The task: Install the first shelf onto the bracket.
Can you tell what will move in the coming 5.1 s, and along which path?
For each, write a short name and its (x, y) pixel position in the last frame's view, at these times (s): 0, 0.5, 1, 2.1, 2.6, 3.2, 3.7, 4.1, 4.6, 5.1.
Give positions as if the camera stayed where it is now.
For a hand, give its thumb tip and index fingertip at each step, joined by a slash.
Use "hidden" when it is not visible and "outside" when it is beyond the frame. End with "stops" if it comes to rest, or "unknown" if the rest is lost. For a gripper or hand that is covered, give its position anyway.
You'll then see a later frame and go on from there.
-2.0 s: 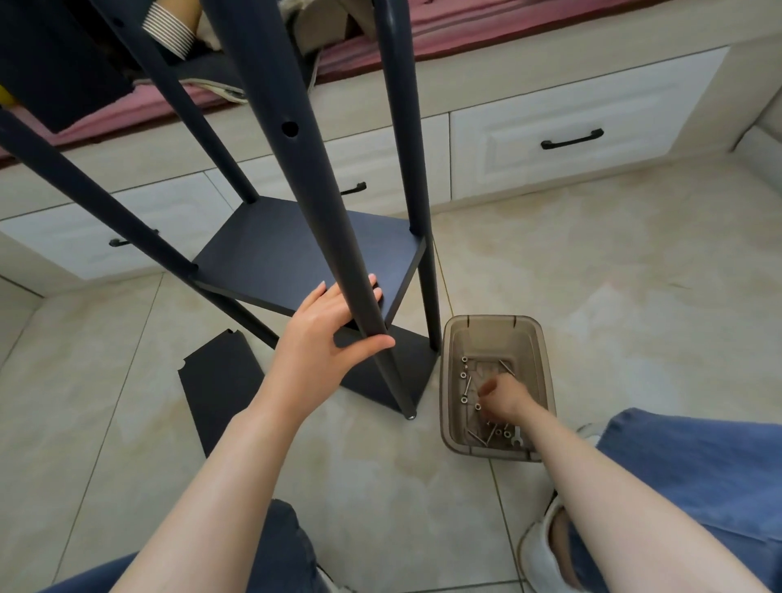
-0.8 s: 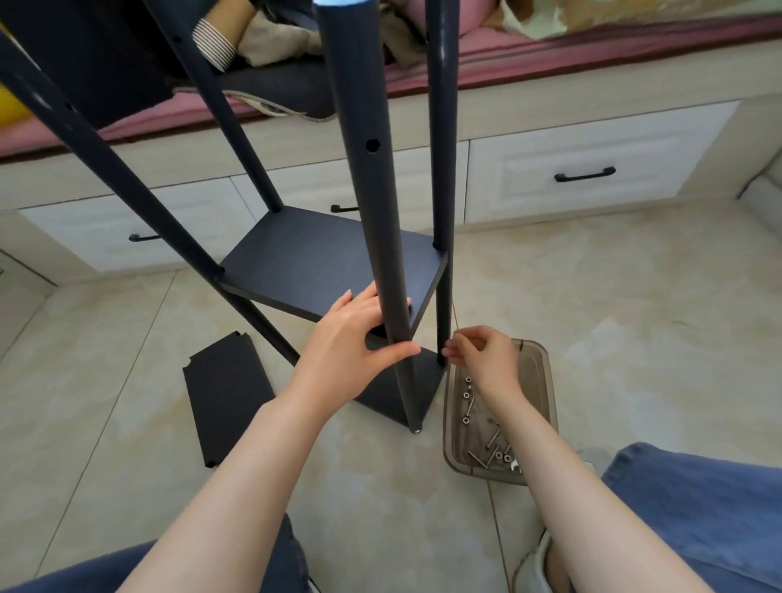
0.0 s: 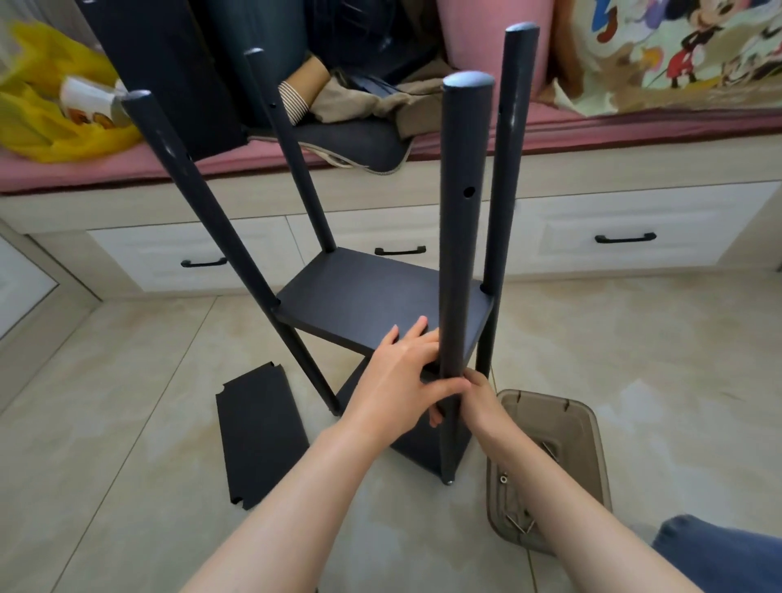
black four-pole shelf rack: (385, 306) (326, 270) (283, 259) (242, 388) (247, 401) (251, 415) (263, 429) (262, 427) (273, 431) (270, 439)
left hand: (465, 376)/(463, 336) (376, 305)/(375, 275) (303, 253)/(303, 240) (226, 383)/(239, 377) (243, 418)/(254, 416) (263, 451)/(238, 438) (280, 489)/(279, 409) (280, 488)/(281, 419) (281, 419)/(264, 411) (280, 428)/(263, 421)
right hand: (443, 364)/(425, 384) (391, 303)/(376, 324) (357, 282)/(350, 301) (304, 322)/(308, 344) (302, 348)/(314, 356) (313, 383)/(329, 388) (330, 384)/(336, 402) (275, 346)/(290, 349) (253, 344)/(276, 337) (252, 352)/(281, 347)

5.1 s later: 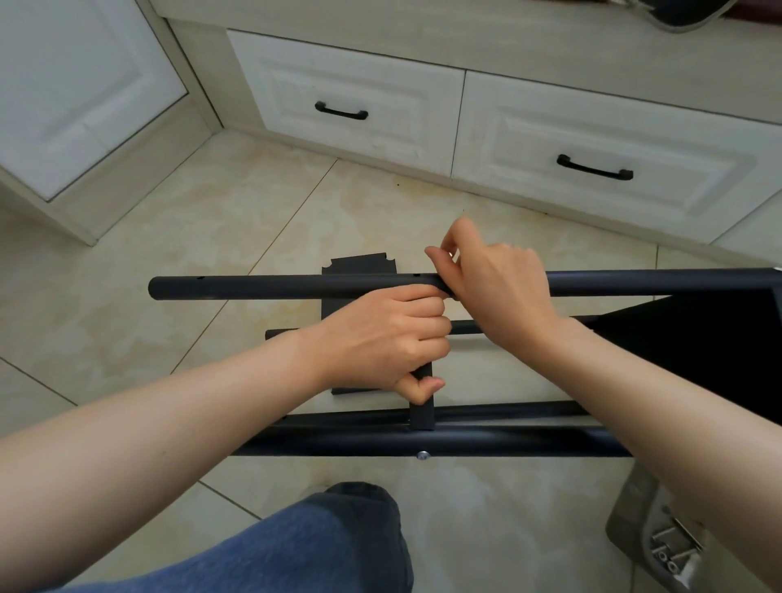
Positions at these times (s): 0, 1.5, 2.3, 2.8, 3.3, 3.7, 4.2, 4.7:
small silver nut: hidden hidden (479, 399) (433, 409) hidden hidden hidden hidden
left hand: (440, 357)/(418, 339) (426, 308)/(414, 263) (442, 452)/(453, 359) (441, 458)/(441, 345) (442, 457)/(441, 347) (442, 457)/(441, 348) (441, 462)/(442, 353) (441, 464)/(439, 354)
right hand: (431, 246)/(458, 251) (435, 244)/(456, 249) (470, 386)/(474, 403) (425, 396)/(421, 406) (422, 412)/(428, 423) (422, 417)/(433, 429) (424, 420)/(426, 431) (422, 423)/(423, 432)

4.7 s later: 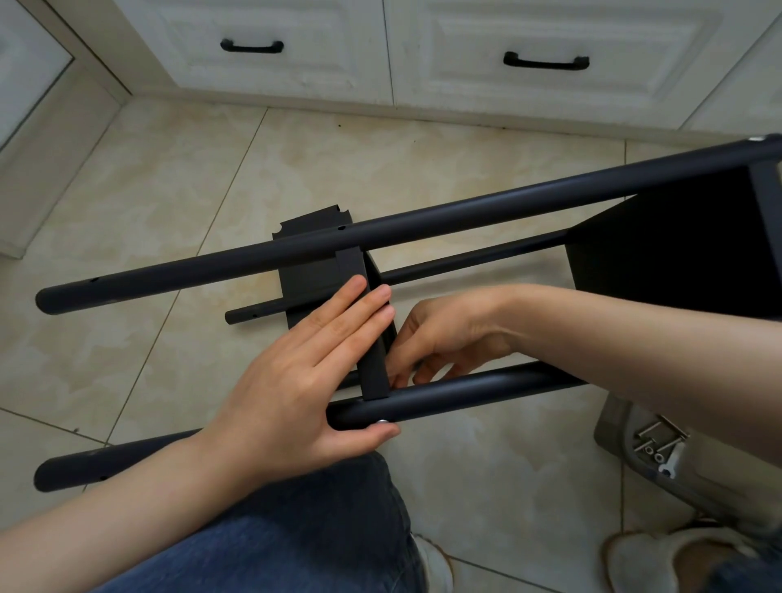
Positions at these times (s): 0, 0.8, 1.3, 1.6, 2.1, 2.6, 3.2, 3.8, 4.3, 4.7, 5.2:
black four-pole shelf rack: (367, 326) (367, 325) (366, 323) (366, 323) (366, 323) (366, 323) (366, 321) (362, 308) (360, 307) (364, 306) (360, 271)
left hand: (399, 416)/(382, 302) (401, 412)/(386, 302) (399, 413)/(383, 302) (398, 411)/(383, 302) (396, 411)/(382, 301) (396, 411)/(382, 301) (395, 408)/(382, 299) (393, 391)/(379, 289) (326, 415)/(321, 338) (285, 411)/(265, 406) (250, 365)/(243, 341)
right hand: (380, 377)/(383, 386) (382, 377)/(385, 383) (379, 379)/(384, 385) (381, 373)/(386, 379) (381, 376)/(386, 379) (380, 376)/(385, 382) (381, 370)/(378, 377) (386, 357)/(378, 366) (372, 299)/(369, 317) (313, 237)/(305, 209) (318, 161)/(323, 161)

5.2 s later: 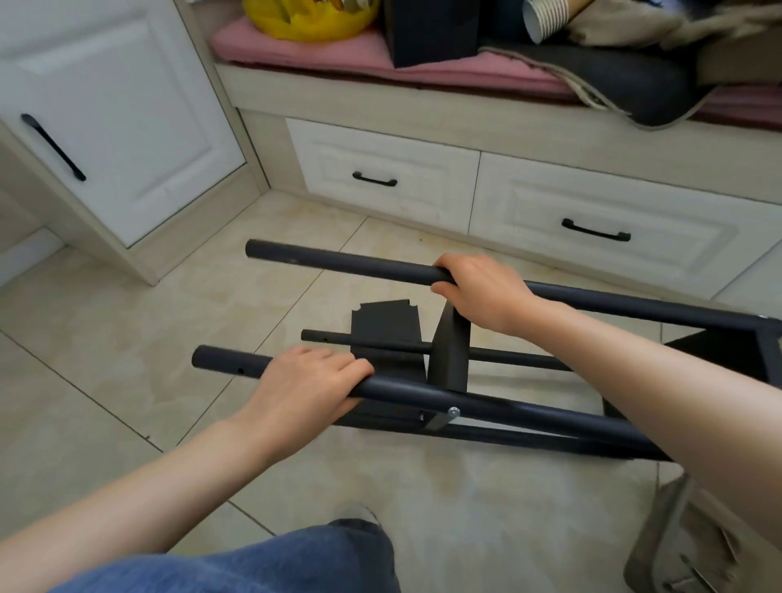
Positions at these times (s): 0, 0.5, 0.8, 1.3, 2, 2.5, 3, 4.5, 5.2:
black four-pole shelf rack: (448, 355) (479, 256) (530, 243) (662, 305) (690, 323) (680, 339) (712, 361) (625, 332) (624, 334)
translucent brown plastic hardware tub: (706, 548) (706, 548) (706, 548) (706, 548) (706, 548) (706, 548) (706, 548) (706, 548) (741, 575)
left hand: (352, 406)/(358, 386) (368, 226)/(356, 174) (431, 176)/(415, 127) (614, 234)/(598, 112) (571, 328)/(581, 252) (549, 336)/(534, 320) (661, 453)/(639, 470) (686, 463)/(658, 426) (693, 469)/(656, 424)
right hand: (435, 275)/(436, 275) (535, 157)/(531, 161) (631, 177)/(629, 169) (754, 267)/(770, 232) (777, 412)/outside (776, 431)/outside outside/(779, 375) outside (620, 552)/(649, 558)

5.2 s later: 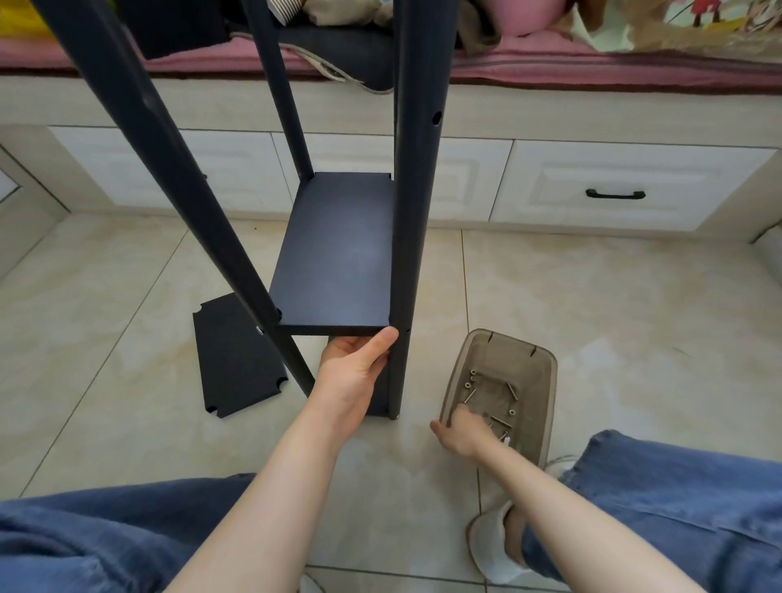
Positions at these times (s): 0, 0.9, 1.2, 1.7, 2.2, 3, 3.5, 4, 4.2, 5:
translucent brown plastic hardware tub: (500, 401) (473, 430) stops
right hand: (432, 422)/(458, 419) (444, 438)/(439, 423) (455, 441)/(443, 432) (443, 420)/(443, 417) (431, 355)/(430, 346) (420, 346)/(417, 337) (419, 338)/(414, 334) stops

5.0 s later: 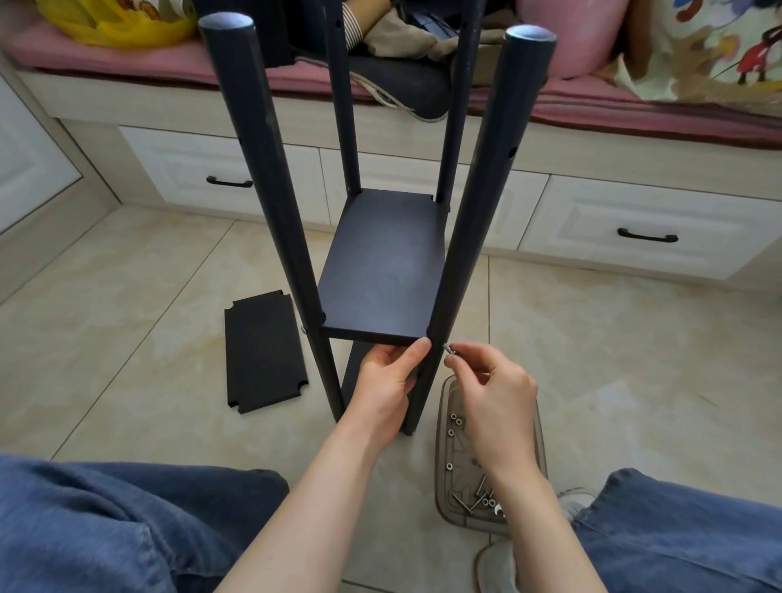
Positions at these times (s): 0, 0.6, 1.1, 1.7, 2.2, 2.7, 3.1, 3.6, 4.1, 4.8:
black four-pole shelf rack: (384, 265) (384, 265) (384, 264) (385, 263) (384, 263) (385, 262) (384, 263) (384, 263) (380, 251) (377, 237)
long silver bolt: (450, 350) (448, 348) (449, 347) (451, 348) (450, 347) (450, 346) (448, 348) (450, 346) (444, 326) (446, 302)
left hand: (425, 338)/(427, 333) (425, 336)/(429, 332) (426, 338)/(427, 332) (426, 337)/(429, 331) (426, 338)/(429, 332) (427, 337)/(429, 331) (428, 337)/(431, 333) (427, 339)/(430, 330) (420, 316)/(422, 309) (421, 293)/(429, 286)
right hand: (451, 355)/(448, 346) (447, 353)/(445, 344) (447, 351)/(449, 349) (447, 351)/(453, 349) (446, 350)/(452, 352) (446, 349)/(453, 354) (447, 352)/(449, 352) (449, 351)/(451, 352) (442, 330)/(447, 333) (440, 306)/(446, 299)

